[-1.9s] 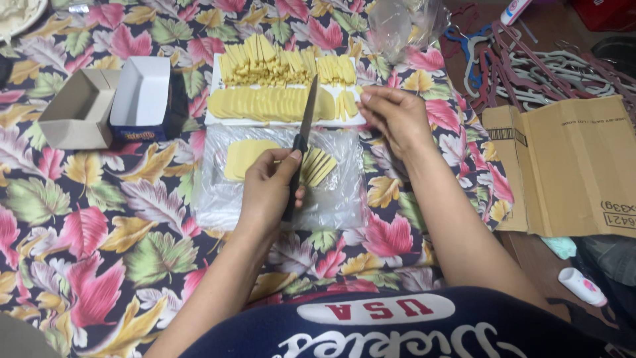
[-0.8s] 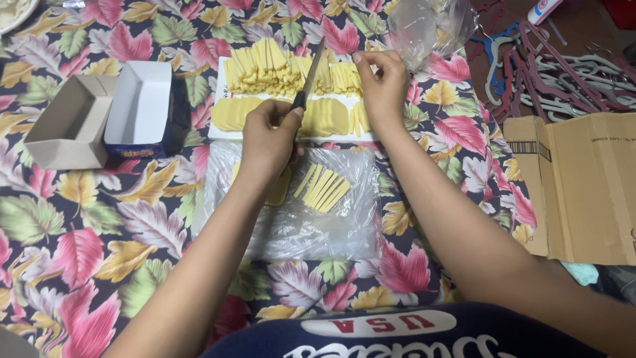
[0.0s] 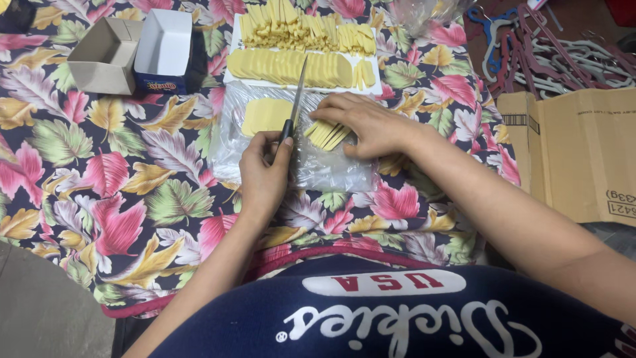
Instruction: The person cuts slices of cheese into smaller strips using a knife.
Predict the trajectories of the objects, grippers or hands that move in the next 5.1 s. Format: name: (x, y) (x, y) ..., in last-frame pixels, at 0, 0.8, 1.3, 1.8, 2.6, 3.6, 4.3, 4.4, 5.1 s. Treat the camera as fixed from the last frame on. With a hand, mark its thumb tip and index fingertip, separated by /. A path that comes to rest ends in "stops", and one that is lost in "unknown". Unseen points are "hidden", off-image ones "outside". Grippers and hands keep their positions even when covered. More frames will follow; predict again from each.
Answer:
black-handled knife: (289, 127) (301, 122) (316, 108) (320, 115) (234, 136) (285, 151) (286, 152) (289, 152) (290, 157)
bunch of cheese strips: (326, 132) (339, 130) (368, 67) (366, 67) (353, 78) stops
cheese slice cut into strips: hidden hidden hidden hidden (275, 124) (316, 135) (315, 137) (316, 139) (308, 138)
left hand: (288, 143)/(285, 142) (302, 134)/(301, 136) (316, 119)/(316, 121) (319, 127)/(319, 131) (240, 147)/(238, 146) (283, 167)/(275, 162) (282, 173)/(274, 162) (286, 175)/(277, 163) (284, 179)/(279, 169)
right hand: (351, 147)/(314, 111) (347, 150)/(334, 125) (361, 70)/(365, 69) (358, 62)/(376, 67) (283, 120)/(285, 106) (314, 144)/(316, 133) (327, 119)/(326, 113) (330, 115)/(326, 120) (322, 125)/(319, 144)

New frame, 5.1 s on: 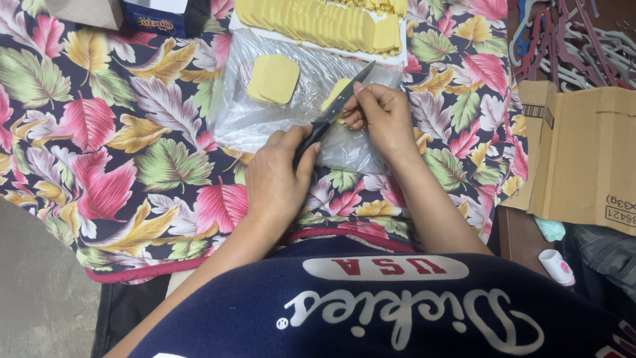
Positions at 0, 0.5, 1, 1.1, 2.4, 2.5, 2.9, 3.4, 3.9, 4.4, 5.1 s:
right hand: (358, 87)/(350, 108) (349, 86)/(346, 103) (351, 88)/(346, 103) (351, 89)/(346, 103) (351, 86)/(340, 70) (352, 89)/(346, 69) (352, 88)/(353, 68) (350, 88)/(351, 69) (350, 90)/(345, 82) (356, 91)/(344, 73) (358, 92)/(354, 67)

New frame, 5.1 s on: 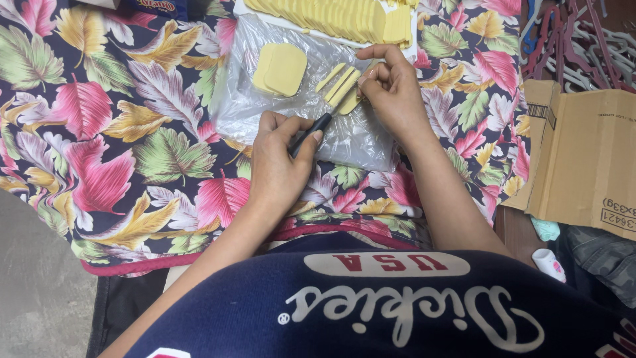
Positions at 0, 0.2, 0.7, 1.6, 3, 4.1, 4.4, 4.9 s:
right hand: (364, 83)/(361, 57) (363, 83)/(361, 58) (364, 85)/(350, 83) (365, 83)/(363, 58) (371, 88)/(369, 67) (372, 89)/(369, 70) (374, 88)/(373, 71) (372, 92)/(366, 89)

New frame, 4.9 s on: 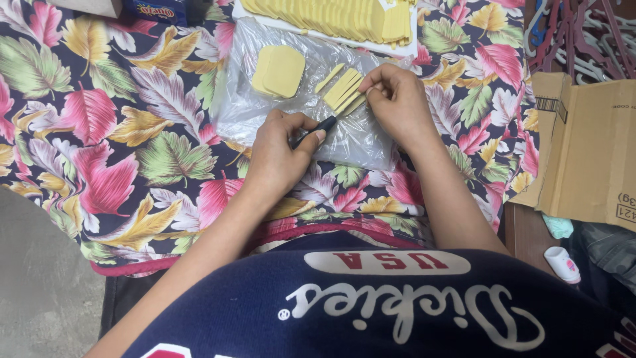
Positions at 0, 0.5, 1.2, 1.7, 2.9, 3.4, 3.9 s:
black-handled knife: (334, 117) (338, 118) (337, 119) (338, 120) (334, 78) (365, 39) (360, 34)
curved cheese end strip: hidden hidden hidden hidden (393, 47) outside outside
left hand: (320, 136)/(312, 128) (325, 138)/(319, 127) (323, 138)/(317, 127) (326, 135)/(318, 128) (320, 92)/(326, 93) (353, 54)/(356, 62) (349, 48)/(351, 57)
right hand: (371, 91)/(365, 88) (381, 91)/(372, 75) (376, 91)/(376, 71) (377, 93)/(370, 86) (408, 34)/(395, 32) outside outside

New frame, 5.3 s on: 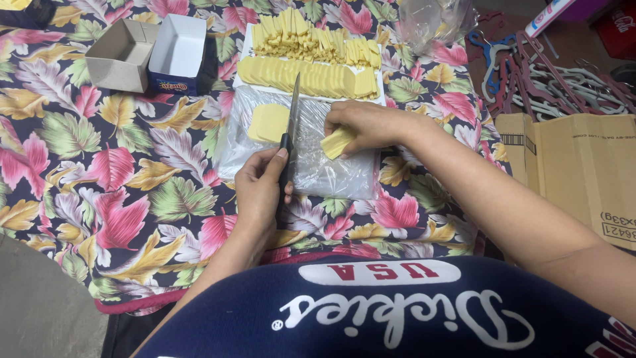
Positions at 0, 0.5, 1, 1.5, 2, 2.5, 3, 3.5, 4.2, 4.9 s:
black-handled knife: (287, 140) (289, 136) (293, 129) (288, 128) (288, 128) (287, 128) (242, 122) (235, 122) (261, 118) (198, 130)
cheese slice cut into strips: (338, 142) (352, 116) (371, 61) (373, 68) hidden hidden hidden hidden hidden (347, 85)
stack of cheese slices: (340, 81) (340, 81) (340, 81) (340, 81) (340, 81) (345, 71) (285, 78) (259, 106) stops
fanned stack of cheese slices: hidden hidden hidden hidden (322, 75) (322, 75) (322, 75) (323, 75) (328, 68) (245, 147)
left hand: (284, 152)/(287, 153) (284, 147)/(289, 150) (289, 142)/(293, 144) (285, 140)/(289, 142) (285, 140)/(288, 144) (285, 140)/(289, 142) (244, 135)/(246, 135) (240, 136)/(242, 136) (265, 135)/(265, 132) (203, 144)/(203, 144)
right hand: (348, 156)/(330, 134) (350, 132)/(346, 119) (359, 66)/(368, 72) (365, 60)/(378, 59) (344, 101)/(336, 54) (342, 96)/(337, 53) (287, 107)/(268, 54) (309, 87)/(310, 45) (321, 82)/(326, 42) (253, 175)/(235, 124)

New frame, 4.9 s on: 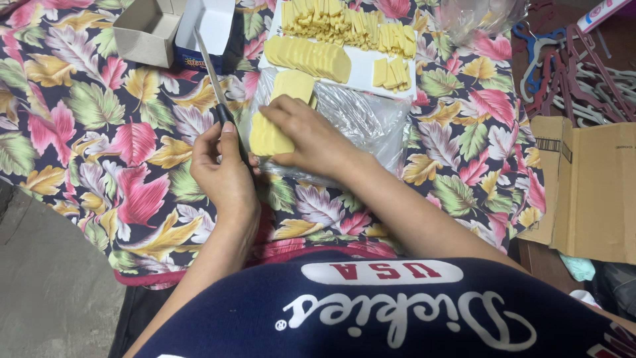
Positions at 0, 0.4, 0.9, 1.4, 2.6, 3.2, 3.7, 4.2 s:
black-handled knife: (224, 110) (227, 115) (268, 117) (320, 105) (279, 123) (328, 150) (328, 149) (323, 151)
narrow cheese piece: hidden (306, 133) (299, 123) (370, 66) (351, 77) stops
single square cheese slice: hidden hidden hidden hidden (335, 113) (338, 132) stops
left hand: (228, 125)/(227, 125) (233, 131)/(229, 128) (273, 132)/(269, 128) (322, 126)/(320, 120) (281, 140)/(283, 139) (322, 169)/(315, 160) (321, 173)/(317, 159) (317, 170)/(312, 158)
right hand: (275, 162)/(261, 107) (297, 134)/(304, 105) (305, 139)/(307, 127) (365, 69)/(376, 70) (346, 103)/(349, 95) (356, 110)/(352, 131) (352, 118)/(363, 120) (353, 124)/(365, 118)

